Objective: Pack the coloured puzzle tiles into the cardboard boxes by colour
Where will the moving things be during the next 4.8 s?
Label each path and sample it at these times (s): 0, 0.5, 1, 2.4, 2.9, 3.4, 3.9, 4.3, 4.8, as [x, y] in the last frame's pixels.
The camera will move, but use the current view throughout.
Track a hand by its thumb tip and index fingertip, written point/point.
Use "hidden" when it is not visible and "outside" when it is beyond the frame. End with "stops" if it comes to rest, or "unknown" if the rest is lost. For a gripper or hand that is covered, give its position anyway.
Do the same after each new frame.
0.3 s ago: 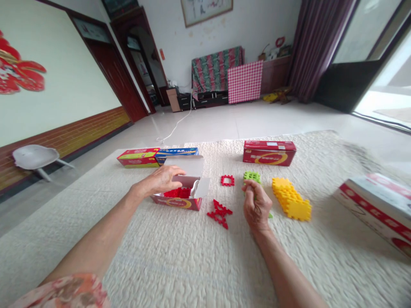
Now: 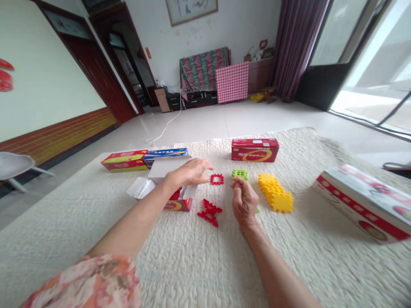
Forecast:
red cardboard box with gold swirl: [171, 196] [171, 196] [171, 196] [160, 201] [166, 212] [168, 216] [157, 223] [158, 227] [159, 222]
red triangular puzzle tile: [211, 208] [211, 208] [211, 208] [208, 208] [212, 216] [218, 226] [220, 227] [220, 227] [227, 225]
left hand: [206, 179]/[212, 174] [218, 185]/[221, 183] unknown
right hand: [238, 186]/[232, 181] [239, 186]/[232, 181] [236, 187]/[230, 181] [200, 216]/[200, 205] [206, 225]/[204, 220] [215, 224]/[211, 218] [213, 240]/[211, 229] [218, 227]/[219, 231] [218, 231]/[218, 221]

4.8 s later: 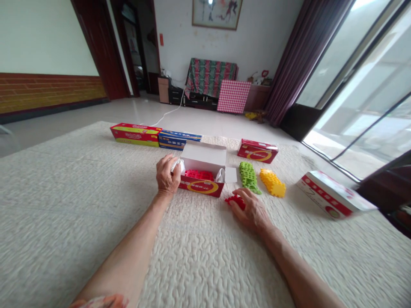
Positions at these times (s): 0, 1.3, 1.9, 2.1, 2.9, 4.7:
red triangular puzzle tile: [237, 200] [205, 166] hidden hidden hidden hidden
left hand: [178, 164]/[178, 159] [173, 163]/[177, 163] [173, 163]/[178, 162] [174, 163]/[178, 163] [173, 163]/[177, 163] [163, 160]/[169, 159]
right hand: [233, 201]/[232, 195] [204, 170]/[202, 166] [210, 171]/[207, 167] [231, 171]/[231, 172] [235, 209]/[232, 203] [235, 178]/[232, 174]

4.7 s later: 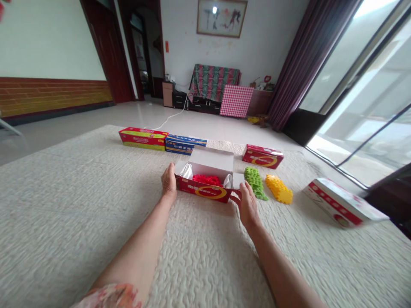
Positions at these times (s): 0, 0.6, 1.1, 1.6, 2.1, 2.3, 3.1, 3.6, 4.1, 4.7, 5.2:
red cardboard box with gold swirl: [205, 183] [223, 197] stops
left hand: [171, 165]/[176, 163] [192, 179]/[194, 188] [199, 188]/[198, 176] [199, 186]/[203, 184] [200, 185]/[201, 183] [201, 181]/[201, 178] [205, 179]/[201, 178] [202, 181]/[202, 177] [201, 180]/[207, 179] [205, 183]/[209, 181] [204, 185]/[209, 182]
right hand: [243, 184]/[239, 179] [259, 197]/[254, 187] [252, 201]/[252, 187] [261, 197]/[250, 191] [258, 197]/[250, 192] [259, 196]/[250, 192] [257, 196]/[255, 185] [255, 200]/[257, 189] [253, 198]/[254, 190] [252, 199]/[252, 192] [254, 198]/[252, 194]

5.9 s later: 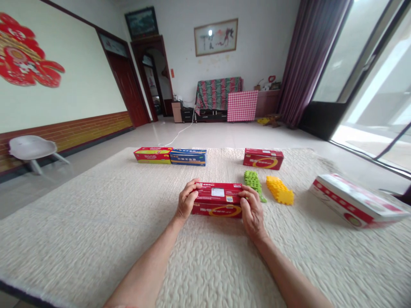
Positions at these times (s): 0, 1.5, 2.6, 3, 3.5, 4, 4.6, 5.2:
red cardboard box with gold swirl: [218, 200] [214, 199] [219, 181] [225, 166] [225, 161] stops
red cardboard box with gold swirl: [263, 159] [263, 159] [263, 159] [263, 159] [263, 159] [259, 158] [262, 153] [220, 198]
left hand: [196, 193]/[201, 189] [196, 192]/[200, 186] [210, 186]/[203, 171] [218, 170]/[211, 158] [218, 166]/[210, 154] [221, 163]/[221, 154] [228, 172]/[231, 169] [205, 178]/[208, 173]
right hand: [245, 199]/[239, 197] [237, 204]/[236, 195] [242, 197]/[240, 189] [241, 197]/[238, 191] [268, 162]/[264, 159] [267, 160]/[263, 157] [271, 157]/[268, 157] [227, 200]/[224, 202]

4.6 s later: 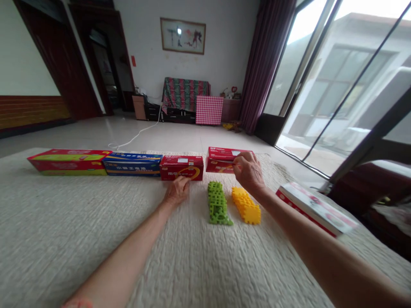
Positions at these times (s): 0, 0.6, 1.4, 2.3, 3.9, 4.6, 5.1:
red cardboard box with gold swirl: [227, 161] [165, 240] [171, 240] [175, 236] [175, 238] [181, 236] [180, 236]
left hand: [188, 184]/[192, 180] [139, 209]/[152, 194] [144, 242]/[158, 202] [146, 242]/[155, 196] [148, 201]/[152, 200] [157, 225]/[155, 196] [156, 235]/[161, 208]
right hand: [236, 165]/[233, 165] [175, 248]/[170, 251] [198, 232]/[195, 218] [202, 238]/[195, 218] [229, 202]/[221, 203] [222, 211]/[213, 207] [217, 218]/[214, 215]

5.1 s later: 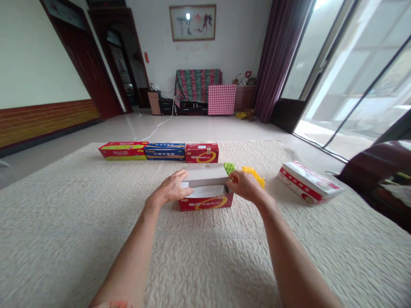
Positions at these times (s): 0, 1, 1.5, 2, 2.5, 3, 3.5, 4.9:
red cardboard box with gold swirl: [205, 193] [199, 197] [194, 179] [196, 177] [197, 175] stops
left hand: [192, 190]/[192, 176] [181, 178]/[186, 178] [180, 158]/[183, 158] [179, 156]/[181, 155] [176, 153]/[177, 152] [167, 167]/[170, 167] stops
right hand: [231, 181]/[228, 181] [228, 182]/[221, 178] [219, 170]/[213, 164] [218, 165]/[215, 163] [218, 165]/[215, 163] [219, 165]/[216, 163] [234, 169]/[231, 170] [237, 185]/[235, 187]

